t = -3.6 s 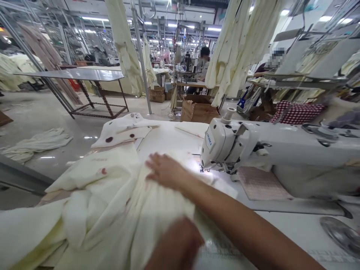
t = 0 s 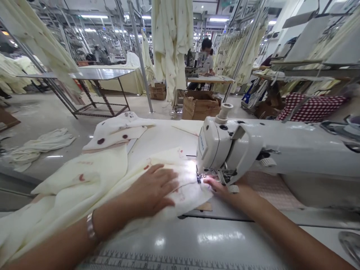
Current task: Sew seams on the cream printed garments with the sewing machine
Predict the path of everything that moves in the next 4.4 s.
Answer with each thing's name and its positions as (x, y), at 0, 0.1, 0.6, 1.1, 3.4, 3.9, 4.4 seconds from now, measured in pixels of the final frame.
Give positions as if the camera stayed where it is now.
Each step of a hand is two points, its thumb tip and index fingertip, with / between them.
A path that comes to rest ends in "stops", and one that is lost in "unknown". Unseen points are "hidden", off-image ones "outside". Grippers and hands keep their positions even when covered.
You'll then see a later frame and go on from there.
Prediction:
cream printed garment: (112, 191) (110, 199) (116, 222) (125, 218) hidden hidden hidden
left hand: (181, 209)/(184, 191) (179, 226)/(186, 200) (201, 212)/(198, 192) (198, 200)/(198, 190) unknown
right hand: (209, 182)/(214, 181) (206, 187)/(214, 187) (218, 185)/(216, 183) (211, 214)/(205, 190) unknown

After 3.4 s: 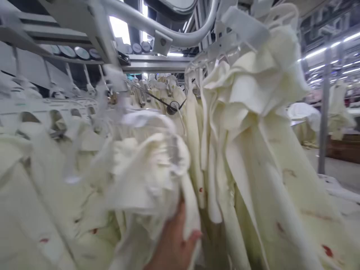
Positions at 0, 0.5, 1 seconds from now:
cream printed garment: (152, 187) (217, 186) (286, 184)

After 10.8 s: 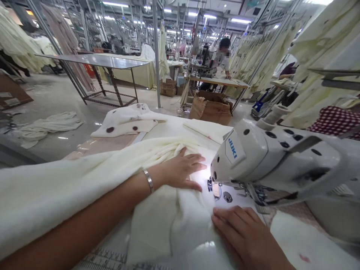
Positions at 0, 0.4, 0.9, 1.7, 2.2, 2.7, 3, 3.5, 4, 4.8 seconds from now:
cream printed garment: (132, 169) (138, 158) (119, 200) (33, 252) (34, 253) outside hidden hidden outside outside
left hand: (202, 191)/(208, 169) (199, 164)/(202, 151) (201, 184)/(200, 180) outside outside (155, 194)/(167, 201) unknown
right hand: (226, 225)/(212, 218) (217, 203)/(209, 196) (234, 269)/(231, 243) outside outside outside/(235, 269) outside/(215, 237) (242, 259)/(218, 240) (233, 268)/outside outside/(245, 262)

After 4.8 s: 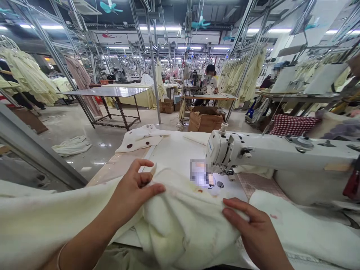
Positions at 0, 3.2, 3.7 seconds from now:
cream printed garment: (146, 210) (151, 196) (153, 197)
left hand: (165, 185)/(158, 171) (215, 202)/(213, 193) (223, 238)/(223, 216)
right hand: (224, 209)/(222, 203) (231, 233)/(223, 233) (244, 246)/(234, 251)

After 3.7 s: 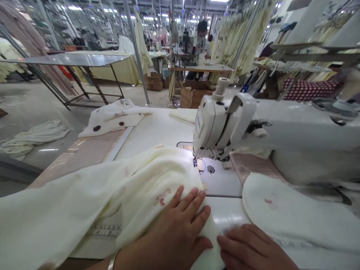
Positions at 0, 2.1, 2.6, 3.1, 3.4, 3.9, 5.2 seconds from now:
cream printed garment: (118, 195) (14, 241) outside (82, 212) (86, 216) (87, 211) (114, 189)
left hand: (210, 237)/(211, 207) (185, 240)/(187, 250) (156, 224)/(158, 233) (185, 166)/(188, 164) (180, 184)/(188, 180) (196, 206)/(196, 183) (195, 178)/(194, 176)

